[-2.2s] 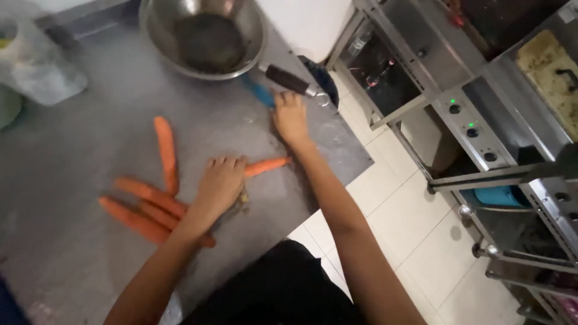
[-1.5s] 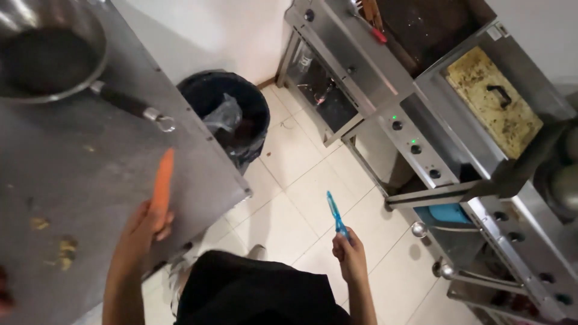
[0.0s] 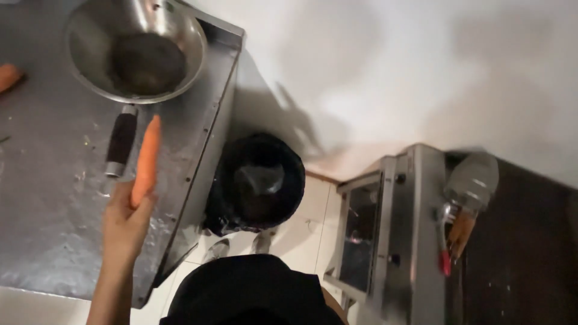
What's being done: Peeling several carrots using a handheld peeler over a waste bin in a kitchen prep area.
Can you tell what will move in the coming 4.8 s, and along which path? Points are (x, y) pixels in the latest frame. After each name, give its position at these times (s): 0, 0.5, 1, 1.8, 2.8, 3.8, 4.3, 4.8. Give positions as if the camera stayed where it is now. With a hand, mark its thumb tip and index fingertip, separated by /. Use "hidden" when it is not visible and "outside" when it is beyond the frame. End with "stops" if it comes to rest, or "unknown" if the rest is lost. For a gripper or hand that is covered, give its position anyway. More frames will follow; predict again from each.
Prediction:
tapered orange carrot: (146, 162) (81, 133) (143, 141) (202, 112) (152, 158) (152, 166) (154, 154) (175, 112)
steel wok with black handle: (137, 51) (157, 55) (137, 51) (93, 64) (82, 85) (77, 80) (83, 79) (127, 50)
left hand: (154, 194)/(152, 190) (91, 131)/(89, 161) (145, 170)/(153, 157) (200, 139)/(188, 127) (143, 188)/(133, 162) (136, 188)/(130, 172) (138, 180)/(131, 165) (158, 134)/(149, 120)

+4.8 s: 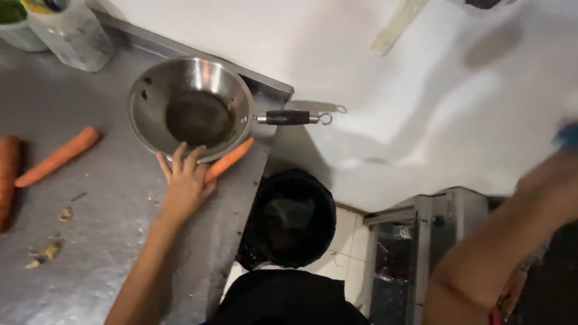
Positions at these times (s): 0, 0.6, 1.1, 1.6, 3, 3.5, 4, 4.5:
tapered orange carrot: (227, 162) (281, 197) (312, 219) (316, 218) (308, 235) (311, 231) (309, 214) (304, 228)
blue handheld peeler: hidden (365, 234) (333, 235) (316, 245) (321, 207) (336, 204) (307, 236) (308, 211)
left hand: (210, 182)/(204, 170) (284, 224)/(280, 214) (310, 233)/(310, 224) (313, 237)/(308, 221) (302, 258)/(299, 234) (308, 262)/(305, 236) (313, 232)/(312, 225) (309, 248)/(297, 227)

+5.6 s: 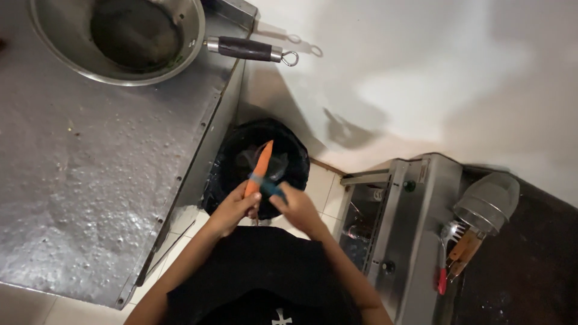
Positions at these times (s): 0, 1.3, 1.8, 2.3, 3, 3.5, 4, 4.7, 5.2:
tapered orange carrot: (259, 172) (257, 178) (259, 172) (249, 173) (253, 180) (203, 169) (104, 174) (99, 182) (99, 182)
long slender orange carrot: hidden outside outside outside outside outside outside outside (248, 214)
blue handheld peeler: (268, 186) (271, 154) (254, 189) (274, 158) (282, 152) (282, 161) (263, 182) (267, 200) (278, 168)
left hand: (261, 194)/(264, 188) (259, 210)/(264, 191) (261, 208)/(262, 181) (251, 198)/(245, 179) (250, 203)/(247, 182) (209, 197)/(194, 177) (102, 187)/(87, 172) outside (254, 219)/(259, 210)
right hand: (269, 197)/(277, 191) (268, 169)/(272, 172) (264, 195)/(271, 191) (280, 171)/(286, 172) (284, 165)/(292, 168) (283, 170)/(285, 179) (265, 191)/(272, 197) (270, 210)/(272, 210) (267, 185)/(264, 178)

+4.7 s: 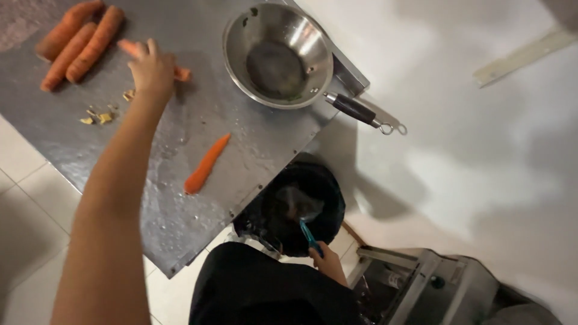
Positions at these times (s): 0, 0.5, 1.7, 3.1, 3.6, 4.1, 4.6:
long slender orange carrot: (155, 61) (323, 240) (337, 217) (336, 211) (331, 215) stops
blue handheld peeler: (311, 237) (337, 212) (310, 225) (312, 221) (361, 201) (338, 209) (365, 205)
left hand: (170, 64)/(168, 59) (317, 248)/(323, 242) (321, 240)/(311, 239) (319, 226)/(315, 212) (308, 230)/(310, 215) (308, 229)/(311, 216) (312, 243)/(316, 214)
right hand: (311, 248)/(310, 249) (324, 224)/(321, 216) (317, 235)/(321, 232) (319, 230)/(321, 228) (356, 207)/(349, 213) (340, 221)/(346, 221) (345, 204)/(355, 206)

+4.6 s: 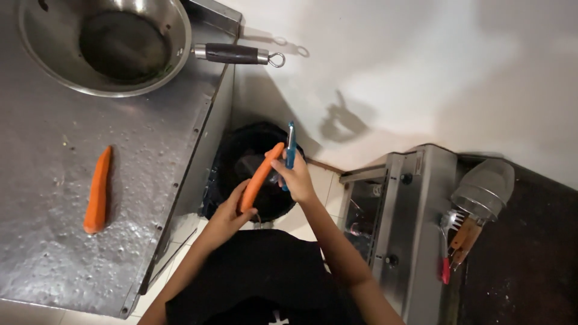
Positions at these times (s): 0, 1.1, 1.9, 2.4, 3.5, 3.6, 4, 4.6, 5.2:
long slender orange carrot: (258, 178) (255, 178) (252, 166) (250, 174) (258, 165) (262, 168) (267, 183) (264, 177) (254, 167)
blue handheld peeler: (291, 150) (284, 143) (248, 189) (263, 161) (253, 193) (254, 195) (284, 141) (291, 154) (259, 184)
left hand: (256, 211)/(250, 180) (242, 198)/(244, 180) (255, 193)/(257, 191) (249, 200)/(252, 186) (264, 201)/(265, 188) (263, 205)/(266, 192) (254, 217)/(262, 201) (262, 211)/(267, 198) (259, 202)/(261, 190)
right hand: (270, 158)/(282, 155) (285, 154)/(290, 156) (258, 199)/(261, 192) (269, 172)/(276, 172) (262, 200)/(270, 199) (264, 199)/(273, 196) (289, 153)/(297, 152) (266, 169)/(280, 160) (263, 193)/(269, 184)

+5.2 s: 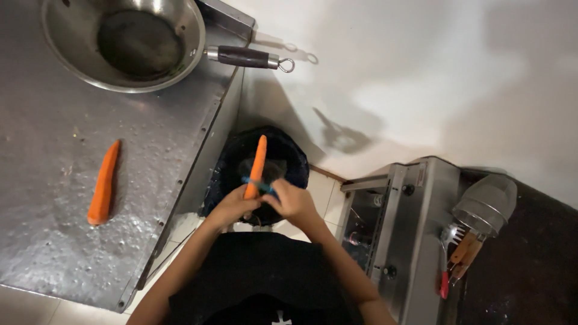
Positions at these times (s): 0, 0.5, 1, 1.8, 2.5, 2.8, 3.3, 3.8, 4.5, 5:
long slender orange carrot: (256, 169) (266, 185) (253, 171) (258, 184) (260, 185) (259, 189) (248, 182) stops
blue handheld peeler: (261, 186) (278, 160) (259, 193) (293, 151) (288, 173) (287, 162) (270, 171) (279, 163) (262, 175) (271, 166)
left hand: (260, 204)/(262, 193) (260, 218)/(265, 207) (259, 208)/(258, 198) (237, 220)/(246, 211) (263, 181)/(270, 182) (258, 196)/(258, 199) (248, 197)/(240, 187) (256, 205)/(252, 181) (245, 212)/(250, 181) (250, 197)/(248, 178)
right hand: (264, 195)/(271, 187) (282, 170)/(290, 170) (269, 198)/(272, 194) (283, 152)/(284, 150) (288, 186)/(291, 185) (287, 173)/(293, 179) (276, 182)/(284, 185) (276, 173)/(277, 176) (267, 185)/(272, 182) (276, 176)/(280, 171)

